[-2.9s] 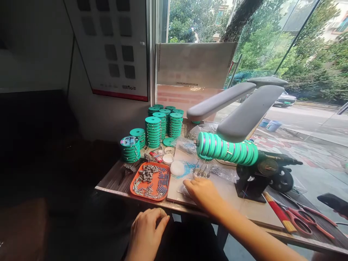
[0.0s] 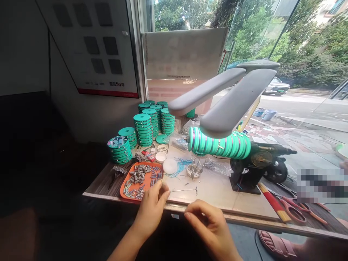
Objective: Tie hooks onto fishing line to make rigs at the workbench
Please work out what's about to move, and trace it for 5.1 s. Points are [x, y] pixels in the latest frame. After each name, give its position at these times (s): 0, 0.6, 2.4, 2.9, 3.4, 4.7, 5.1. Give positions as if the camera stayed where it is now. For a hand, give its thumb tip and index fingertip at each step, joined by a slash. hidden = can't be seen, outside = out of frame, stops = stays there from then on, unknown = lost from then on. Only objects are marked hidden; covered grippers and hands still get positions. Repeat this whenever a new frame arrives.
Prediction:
thin clear fishing line: hidden hidden hidden hidden hidden [182, 255] [172, 234]
left hand: [168, 188]/[168, 193] [167, 182]/[168, 176] [149, 198]/[152, 191] [156, 215]/[159, 208] [169, 216]/[173, 209] [182, 260]/[181, 230] [171, 236]/[170, 232]
right hand: [189, 214]/[187, 220] [188, 202]/[188, 209] unknown

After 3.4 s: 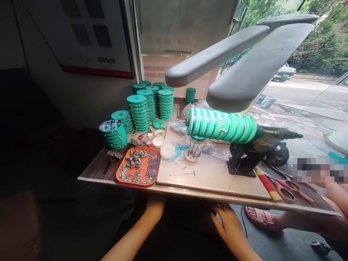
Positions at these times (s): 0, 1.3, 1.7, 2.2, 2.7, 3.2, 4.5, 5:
thin clear fishing line: hidden [176, 231] [166, 214] [170, 208] [173, 212] [178, 216] stops
left hand: [164, 197]/[168, 190] [176, 235]/[175, 210] [165, 216]/[165, 212] [172, 211]/[170, 207] [175, 212]/[171, 211] [178, 218]/[176, 221] [175, 219]/[175, 221] [176, 218]/[177, 217]
right hand: [215, 211]/[210, 207] [174, 228]/[175, 232] [219, 241]/[218, 244] [202, 164]/[200, 165] [196, 179]/[198, 182] [180, 215]/[178, 218] [178, 218]/[176, 223] unknown

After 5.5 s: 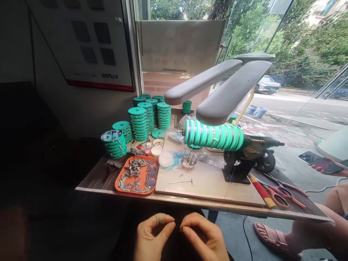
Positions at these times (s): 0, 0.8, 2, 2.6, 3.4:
left hand: [177, 223]/[173, 223] [176, 227]/[176, 230] [174, 228]/[176, 230] [174, 228]/[178, 233] [176, 228]/[177, 234]

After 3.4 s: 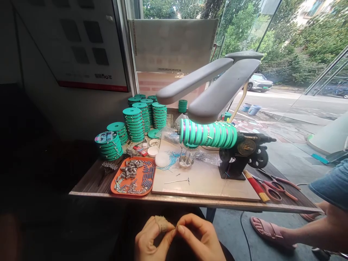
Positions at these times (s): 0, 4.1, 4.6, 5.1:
thin clear fishing line: [177, 228] [144, 254] [142, 248] [144, 248]
right hand: [179, 225]/[177, 233] [151, 236]/[156, 236] [151, 244]/[150, 245] [150, 243]/[153, 250]

